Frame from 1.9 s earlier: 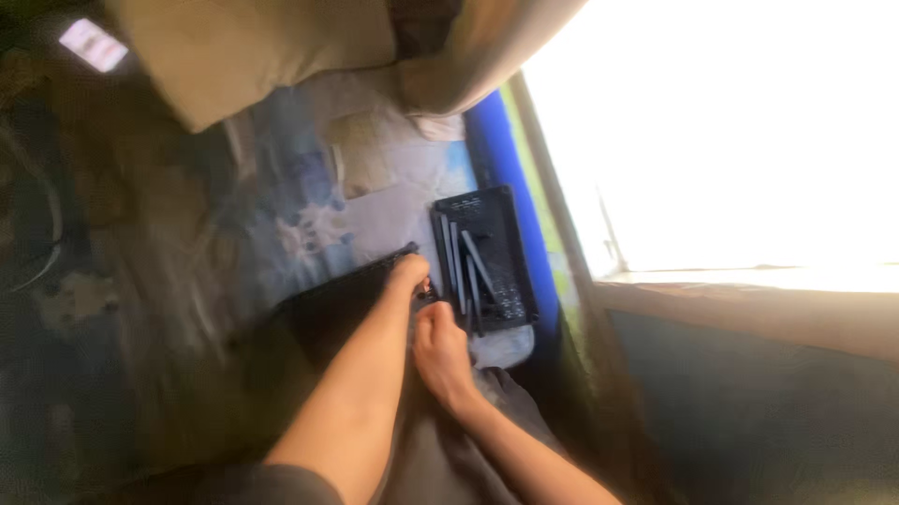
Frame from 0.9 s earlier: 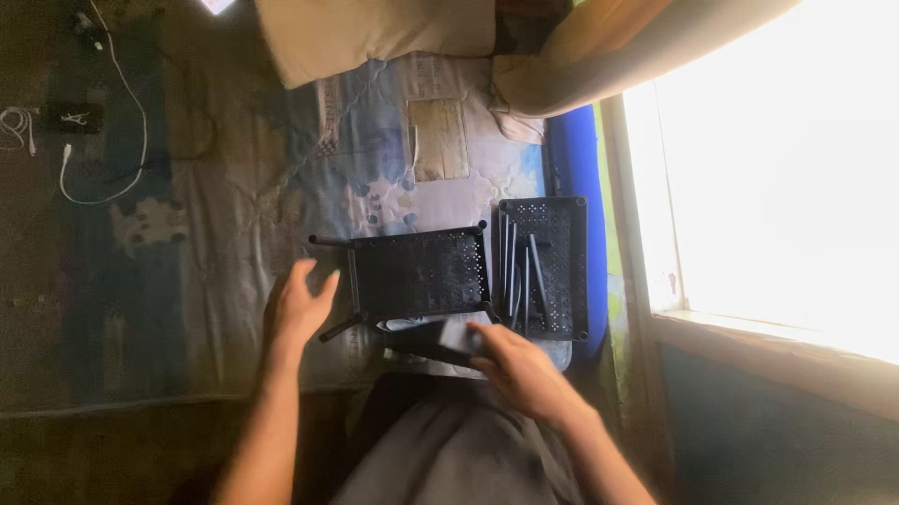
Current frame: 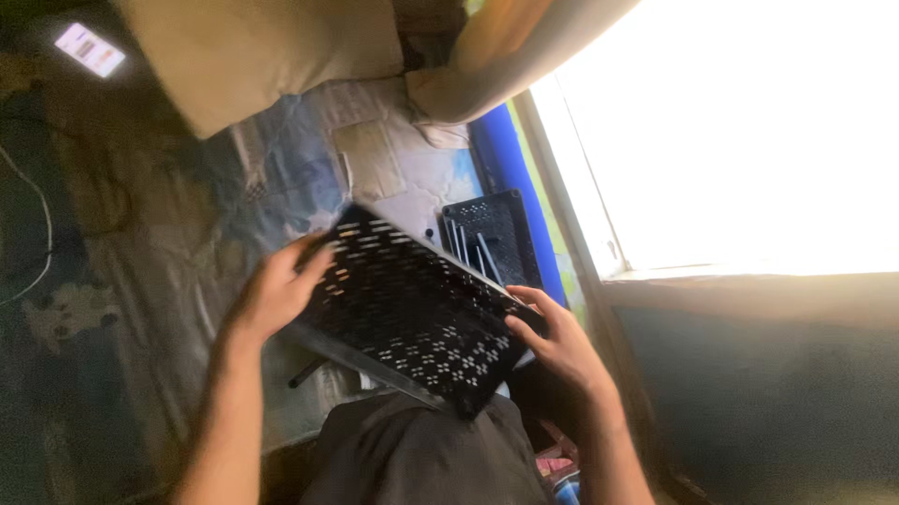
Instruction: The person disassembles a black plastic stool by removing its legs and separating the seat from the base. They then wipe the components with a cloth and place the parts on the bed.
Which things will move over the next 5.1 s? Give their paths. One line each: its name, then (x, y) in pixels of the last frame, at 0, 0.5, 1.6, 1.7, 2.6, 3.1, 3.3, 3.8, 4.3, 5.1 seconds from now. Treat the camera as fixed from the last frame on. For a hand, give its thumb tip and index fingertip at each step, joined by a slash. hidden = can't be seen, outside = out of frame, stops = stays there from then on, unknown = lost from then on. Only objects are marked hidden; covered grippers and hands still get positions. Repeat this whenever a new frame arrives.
black perforated tray with caster wheels: (353, 289) (353, 289) (353, 289) (353, 289) (337, 331) (326, 305) (325, 302) (312, 302) (297, 307) (332, 293)
black perforated tray: (414, 311) (538, 256) (436, 278) (436, 278) (436, 278) (436, 278) (436, 278) (436, 278) (436, 278) (434, 286)
black plastic leg tube: (388, 375) (388, 375) (388, 375) (388, 375) (352, 347) (362, 311) (366, 299) (379, 325) (376, 314) (391, 345)
black plastic leg tube: (430, 233) (430, 233) (430, 233) (430, 233) (397, 282) (411, 265) (395, 274) (390, 273) (382, 268) (358, 285)
black plastic leg tube: (253, 312) (253, 312) (253, 312) (253, 312) (236, 312) (245, 267) (226, 266) (216, 299) (197, 321) (235, 265)
black plastic leg tube: (306, 373) (306, 373) (306, 373) (306, 373) (260, 400) (261, 367) (255, 360) (244, 387) (236, 398) (247, 358)
left hand: (328, 250)/(339, 238) (493, 302)/(488, 279) (361, 407)/(332, 420) (342, 404)/(312, 415) (413, 362)/(420, 371) (418, 339)/(434, 346) (420, 339)/(435, 347) (405, 336)/(424, 343) (392, 331)/(406, 334) (391, 348)/(404, 349)
right hand: (509, 326)/(510, 293) (581, 303)/(587, 286) (520, 321)/(526, 309) (502, 334)/(505, 334) (440, 356)/(436, 369) (436, 353)/(432, 363) (424, 363)/(419, 371) (416, 362)/(415, 378) (418, 338)/(428, 346) (472, 314)/(477, 295)

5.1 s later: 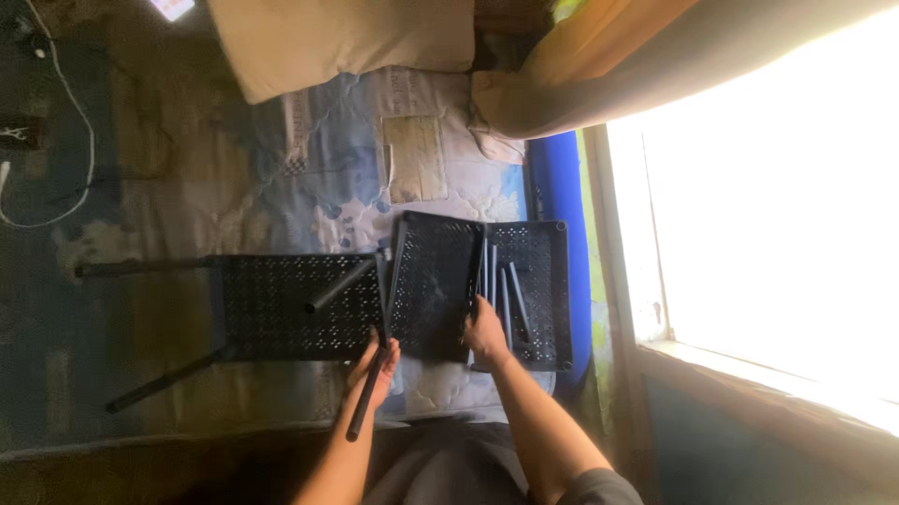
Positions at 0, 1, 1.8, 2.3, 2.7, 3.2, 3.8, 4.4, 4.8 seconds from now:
black perforated tray with caster wheels: (299, 306) (295, 317) (291, 284) (342, 268) (330, 262) (346, 262) (358, 259) (343, 264) (370, 300)
black perforated tray: (435, 286) (453, 388) stops
black plastic leg tube: (365, 394) (431, 437) (447, 350) stops
black plastic leg tube: (341, 285) (424, 298) (419, 310) (455, 402) (438, 436) (436, 442) (451, 393) (464, 349) hidden
black plastic leg tube: (145, 267) (149, 325) (219, 188) (348, 222) (390, 184) (412, 181) (463, 203) (462, 225) (495, 347)
black plastic leg tube: (163, 382) (197, 448) (174, 342) (191, 264) (201, 218) (244, 202) (309, 169) (365, 150) (455, 233)
left hand: (374, 333)/(387, 336) (384, 320)/(393, 325) (356, 334)/(361, 340) (342, 340)/(354, 343) (400, 322)/(420, 323) (395, 317)/(404, 318) (393, 316)/(392, 328) (354, 332)/(350, 332) (332, 356)/(316, 353)
right hand: (470, 315)/(480, 294) (396, 363)/(401, 379) (453, 311)/(454, 305) (434, 322)/(423, 335) (405, 334)/(403, 361) (410, 330)/(413, 357) (394, 348)/(404, 346) (466, 307)/(476, 290) (440, 313)/(443, 311)

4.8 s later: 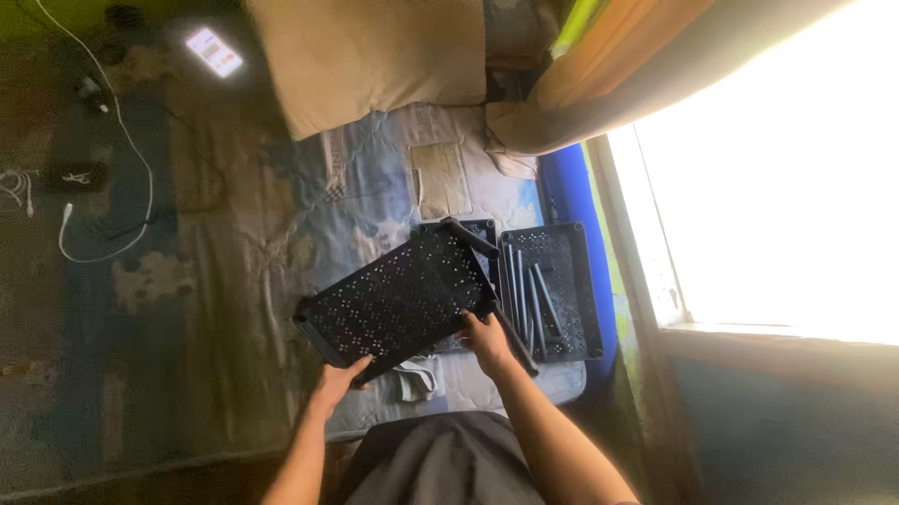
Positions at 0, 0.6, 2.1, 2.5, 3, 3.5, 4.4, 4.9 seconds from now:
black perforated tray with caster wheels: (398, 302) (382, 272) (337, 253) (329, 257) (360, 255) (393, 268) (399, 256) (407, 249)
black plastic leg tube: (515, 341) (493, 333) (475, 351) (455, 275) stops
black plastic leg tube: (472, 238) (483, 212) (482, 273) (463, 239) (503, 265) (511, 375) (479, 403) (486, 403)
left hand: (365, 358)/(350, 359) (436, 308)/(444, 313) (405, 303)/(398, 315) (405, 304)/(401, 306) (427, 315)/(417, 319) (414, 341)/(400, 332) (444, 321)/(451, 326) (437, 315)/(429, 326)
right hand: (462, 310)/(465, 310) (451, 331)/(442, 328) (469, 334)/(474, 320) (472, 436)/(456, 426) outside (490, 314)/(487, 331) (449, 334)/(447, 355) (450, 340)/(445, 355)

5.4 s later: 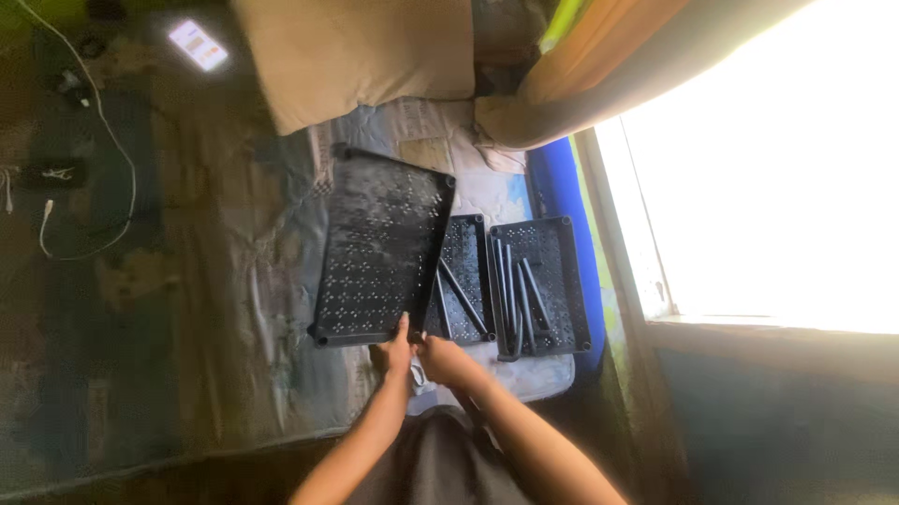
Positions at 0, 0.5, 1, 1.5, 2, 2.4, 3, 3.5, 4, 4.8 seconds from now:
black perforated tray with caster wheels: (382, 248) (352, 278) (335, 300) (360, 311) (360, 311) (360, 311) (360, 311) (360, 311) (360, 311) (344, 307)
black plastic leg tube: (466, 404) (482, 345) (451, 282) stops
light grey cloth: (419, 376) (419, 376) (419, 376) (419, 376) (435, 429) (400, 413) (405, 417) (405, 417) (429, 425) (494, 393)
left hand: (405, 311)/(408, 330) (387, 331)/(393, 340) (372, 338)/(386, 343) (389, 389)/(390, 395) (414, 424)/(405, 423) (393, 395)/(396, 384) (373, 391)/(373, 390) (413, 381)/(406, 384) (412, 349)/(403, 347) (389, 322)/(384, 328)
right hand: (416, 356)/(416, 359) (469, 310)/(472, 304) (478, 371)/(484, 354) (490, 385)/(490, 369) (442, 428)/(438, 417) (432, 388)/(432, 374) (452, 381)/(447, 383) (429, 409)/(434, 395) (458, 417)/(465, 414) (520, 376)/(515, 384)

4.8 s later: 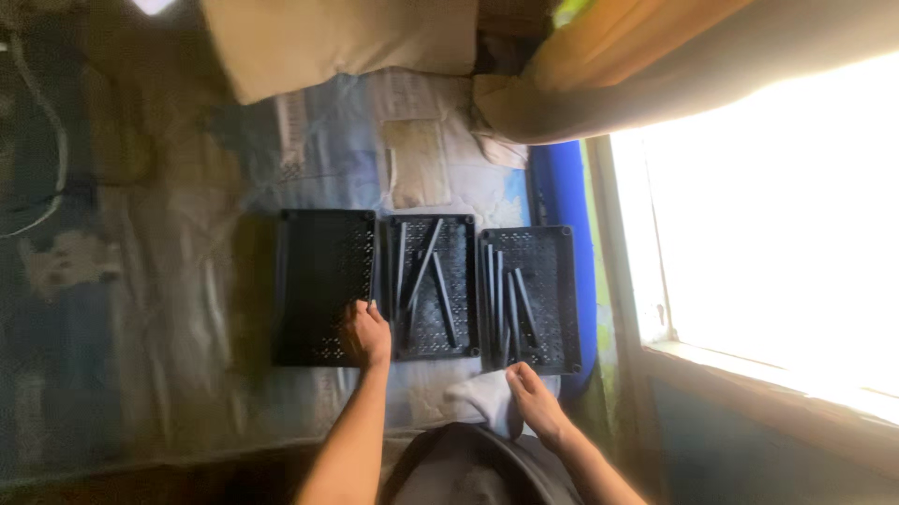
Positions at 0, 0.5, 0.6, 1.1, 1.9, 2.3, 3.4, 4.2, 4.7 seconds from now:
black perforated tray with caster wheels: (326, 288) (374, 486) outside outside hidden outside outside outside outside
light grey cloth: (486, 400) (498, 406) (513, 418) (411, 455) (442, 358) outside outside (492, 406) outside
small black caster wheel: hidden (401, 459) (403, 476) hidden hidden (419, 502) outside outside (419, 493)
left hand: (373, 301)/(367, 306) (357, 377)/(357, 373) (349, 393)/(348, 394) (395, 442)/(389, 425) (391, 444)/(395, 443) (358, 395)/(374, 380) (367, 401)/(389, 364) (400, 436)/(397, 384) (344, 373)/(359, 344)
right hand: (506, 372)/(501, 378) (500, 347)/(497, 340) (511, 339)/(506, 334) (418, 391)/(419, 367) (437, 335)/(441, 307) (406, 467)/(391, 438) (413, 463)/(395, 442) (464, 366)/(450, 342) outside/(389, 487)

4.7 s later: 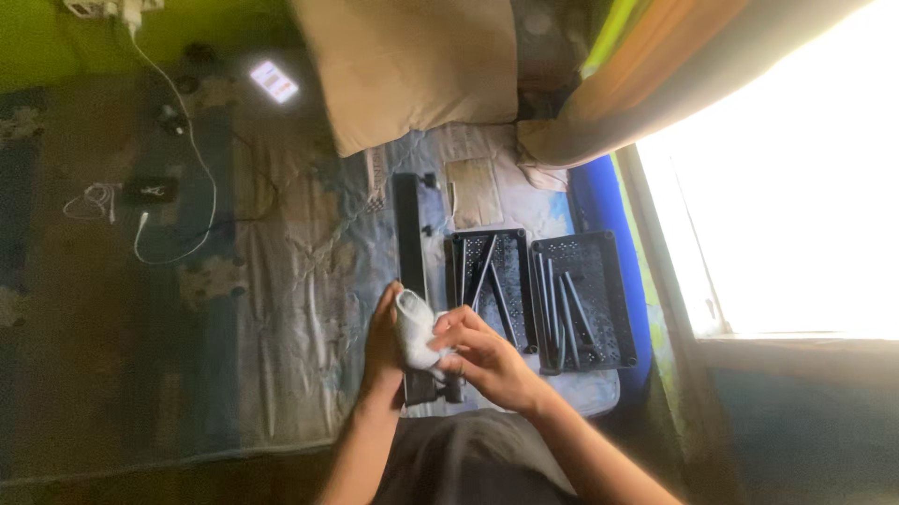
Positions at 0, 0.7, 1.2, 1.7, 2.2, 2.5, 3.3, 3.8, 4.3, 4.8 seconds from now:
black perforated tray with caster wheels: (419, 281) (401, 281) (434, 334) (431, 377) (434, 375) (423, 354) (428, 301) (433, 311) (367, 329) (371, 339)
light grey cloth: (417, 331) (438, 317) (464, 308) (452, 313) (444, 311) (443, 318) (441, 371) (440, 402) (476, 382) (487, 374)
small black caster wheel: (454, 390) (460, 332) (465, 288) (458, 276) (451, 266) (446, 266) (449, 344) (450, 349) (450, 309) (450, 286)
left hand: (399, 292)/(408, 287) (374, 274)/(398, 261) (408, 293)/(421, 279) (411, 301)/(424, 287) (390, 290)/(406, 282) (389, 290)/(401, 277) (430, 305)/(408, 311) (416, 309)/(409, 330) (341, 284)/(344, 315) (337, 281)/(352, 311)
right hand: (440, 361)/(431, 347) (428, 379)/(443, 343) (448, 351)/(464, 322) (440, 363)/(431, 324) (438, 370)/(417, 322) (431, 385)/(411, 358) (428, 359)/(437, 336) (428, 351)/(430, 358) (474, 337)/(474, 340) (488, 332)/(486, 327)

